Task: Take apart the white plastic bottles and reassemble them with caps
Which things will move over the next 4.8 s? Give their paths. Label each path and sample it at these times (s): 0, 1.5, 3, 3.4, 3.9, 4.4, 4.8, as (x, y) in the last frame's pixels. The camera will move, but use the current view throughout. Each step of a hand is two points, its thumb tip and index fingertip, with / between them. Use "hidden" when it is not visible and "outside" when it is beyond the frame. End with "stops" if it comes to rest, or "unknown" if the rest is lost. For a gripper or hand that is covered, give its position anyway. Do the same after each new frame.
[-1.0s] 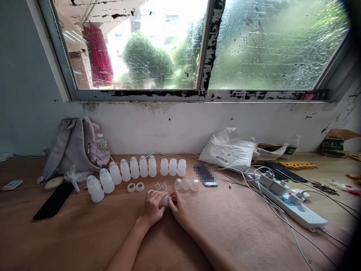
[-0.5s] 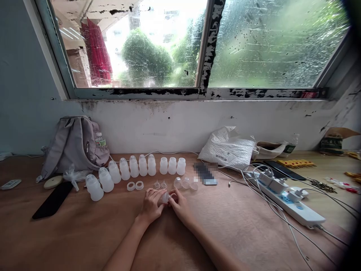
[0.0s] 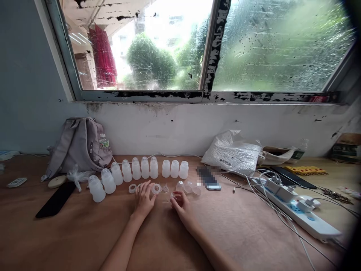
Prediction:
white plastic bottle: (154, 169) (154, 169) (154, 169) (154, 169) (154, 169) (151, 179) (166, 209)
white screw ring: (157, 189) (147, 187) stops
white screw ring: (154, 161) (154, 161) (154, 161) (154, 161) (154, 161) (159, 174) (177, 205)
clear bottle cap: hidden hidden hidden hidden hidden (162, 171) (183, 202)
clear silicone nipple: (171, 196) (167, 188) stops
left hand: (156, 193)/(155, 185) (150, 192)/(151, 186) (151, 195)/(146, 183) (150, 194)/(145, 183) (147, 193)/(147, 185) (150, 191)/(142, 179) (166, 217)/(166, 203)
right hand: (172, 198)/(173, 195) (169, 187)/(167, 184) (171, 188)/(169, 183) (171, 187)/(169, 184) (157, 165)/(156, 156) (159, 174)/(161, 167) (179, 198)/(181, 204)

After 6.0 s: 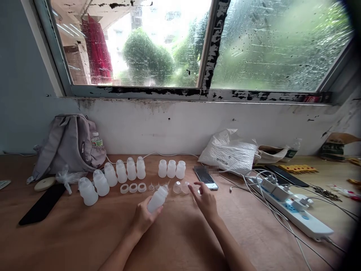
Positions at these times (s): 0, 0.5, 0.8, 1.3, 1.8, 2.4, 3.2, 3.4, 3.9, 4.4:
white plastic bottle: (157, 200) (169, 215) (169, 214) (161, 215) (161, 216) (159, 216) (147, 192) (148, 174) (150, 169) (150, 170)
white screw ring: (162, 192) (178, 206) (179, 206) (168, 196) (172, 202) (172, 202) (171, 209) stops
clear silicone nipple: (166, 187) (182, 202) (184, 202) (172, 191) (177, 198) (177, 198) (171, 207) stops
left hand: (161, 207)/(158, 202) (173, 222)/(171, 208) (175, 225)/(172, 219) (159, 208)/(169, 216) (164, 212)/(167, 220) (159, 206)/(166, 221) (150, 194)/(146, 187) (140, 189)/(132, 181) (133, 187)/(129, 183) (133, 188)/(131, 184)
right hand: (189, 187)/(193, 185) (175, 198)/(178, 205) (175, 198)/(180, 206) (176, 198)/(178, 193) (180, 194)/(181, 200) (181, 195)/(178, 195) (156, 181)/(155, 180) (154, 167)/(154, 167) (154, 164)/(152, 164) (154, 164)/(153, 163)

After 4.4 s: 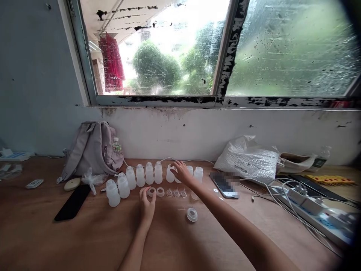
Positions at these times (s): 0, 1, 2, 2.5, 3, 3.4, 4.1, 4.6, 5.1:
white plastic bottle: (158, 174) (158, 174) (158, 174) (158, 174) (160, 176) (165, 190) (184, 227) (180, 223) (177, 215)
white screw ring: (192, 215) (170, 210) (141, 201) stops
white screw ring: (158, 166) (158, 166) (158, 166) (158, 166) (163, 171) (175, 187) (197, 219) (189, 208) (184, 202)
clear bottle cap: hidden hidden hidden hidden hidden (182, 187) (205, 216) (216, 197) (211, 204)
clear silicone nipple: (192, 214) (173, 207) (172, 200) stops
clear silicone nipple: hidden hidden hidden hidden hidden hidden hidden (194, 202) (188, 196)
left hand: (154, 192)/(151, 188) (173, 214)/(175, 203) (142, 202)/(138, 196) (143, 201)/(138, 194) (144, 202)/(141, 195) (166, 206)/(160, 189) (194, 227)/(192, 229) (182, 212)/(188, 220) (183, 211)/(182, 218)
right hand: (172, 169)/(171, 168) (176, 209)/(176, 211) (172, 201)/(170, 198) (169, 189)/(167, 181) (162, 175)/(161, 167) (181, 192)/(180, 182) (201, 205)/(206, 219) (211, 194)/(213, 189) (209, 201)/(210, 196)

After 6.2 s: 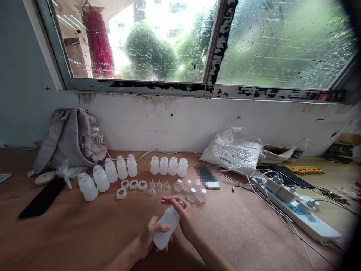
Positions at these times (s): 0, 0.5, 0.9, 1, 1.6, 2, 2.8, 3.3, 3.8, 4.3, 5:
white plastic bottle: (166, 228) (161, 216) (165, 218) (165, 218) (153, 200) (153, 203) (145, 167) stops
white screw ring: (173, 211) (171, 200) (175, 200) (174, 199) (176, 193) (175, 197) (170, 207) (170, 206) (170, 206) (170, 206) (161, 210)
clear silicone nipple: (178, 199) (175, 195) (178, 195) (179, 195) (180, 192) (179, 198) (172, 203) (173, 203) (173, 203) (172, 204) (165, 210)
left hand: (169, 224)/(174, 226) (159, 204)/(168, 215) (163, 209)/(169, 217) (164, 210)/(168, 220) (160, 208)/(152, 196) (154, 201)/(154, 192) (145, 163)/(145, 163) (144, 161)/(146, 162) (143, 162)/(146, 163) (151, 176)/(154, 171) (165, 216)/(164, 203)
right hand: (172, 200)/(167, 200) (180, 192)/(177, 197) (182, 191)/(179, 192) (182, 191)/(180, 191) (185, 189)/(183, 190) (181, 191)/(181, 193) (170, 207)/(169, 201) (171, 206)/(170, 203) (171, 206)/(169, 202) (173, 204)/(171, 205) (166, 206)/(162, 208)

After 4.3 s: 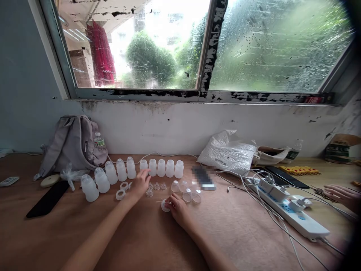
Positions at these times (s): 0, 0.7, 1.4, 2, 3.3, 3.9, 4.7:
white plastic bottle: (131, 169) (131, 169) (131, 169) (131, 169) (131, 169) (131, 169) (135, 179)
white screw ring: (166, 205) (158, 209) (155, 208) (141, 199) (133, 194) hidden hidden
white screw ring: (130, 163) (130, 163) (130, 163) (130, 163) (130, 163) (130, 163) (126, 177)
clear silicone nipple: (168, 203) (161, 208) (159, 208) (160, 201) (157, 193) stops
left hand: (149, 178)/(151, 172) (161, 215)/(161, 203) (157, 214)/(159, 202) (142, 203)/(142, 193) (135, 196)/(132, 185) (135, 189)/(135, 181) (134, 181)/(127, 174)
right hand: (169, 204)/(167, 205) (162, 206)/(159, 207) (162, 207)/(156, 204) (164, 202)/(161, 199) (159, 194)/(158, 191) (166, 194)/(163, 192) (172, 197)/(169, 194)

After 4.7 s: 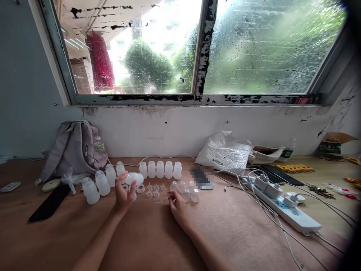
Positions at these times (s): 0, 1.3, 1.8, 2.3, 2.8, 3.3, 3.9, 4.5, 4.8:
white plastic bottle: (134, 180) (160, 222) (159, 225) (149, 233) (152, 213) (158, 219) (160, 232) (151, 219) (155, 223)
white screw ring: (126, 178) (165, 202) (166, 204) (162, 217) (155, 195) (162, 201) (166, 210) (161, 201) (165, 204)
clear bottle cap: hidden (166, 192) (167, 193) (186, 181) (178, 193) (176, 192) (173, 191) stops
clear silicone nipple: hidden hidden hidden (166, 212) (156, 189) (164, 195) (169, 202) (164, 196) (168, 199)
left hand: (133, 182)/(127, 175) (165, 217)/(167, 212) (161, 216)/(170, 215) (148, 228)/(164, 235) (154, 203)/(161, 202) (164, 215)/(166, 208) (164, 229)/(172, 228) (150, 207)/(163, 214) (156, 203)/(169, 217)
right hand: (171, 197)/(168, 194) (169, 191)/(166, 191) (170, 193)/(165, 192) (189, 180)/(189, 175) (178, 195)/(177, 188) (171, 194)/(168, 185) (164, 204)/(157, 205) (167, 195)/(162, 196) (170, 193)/(168, 196)

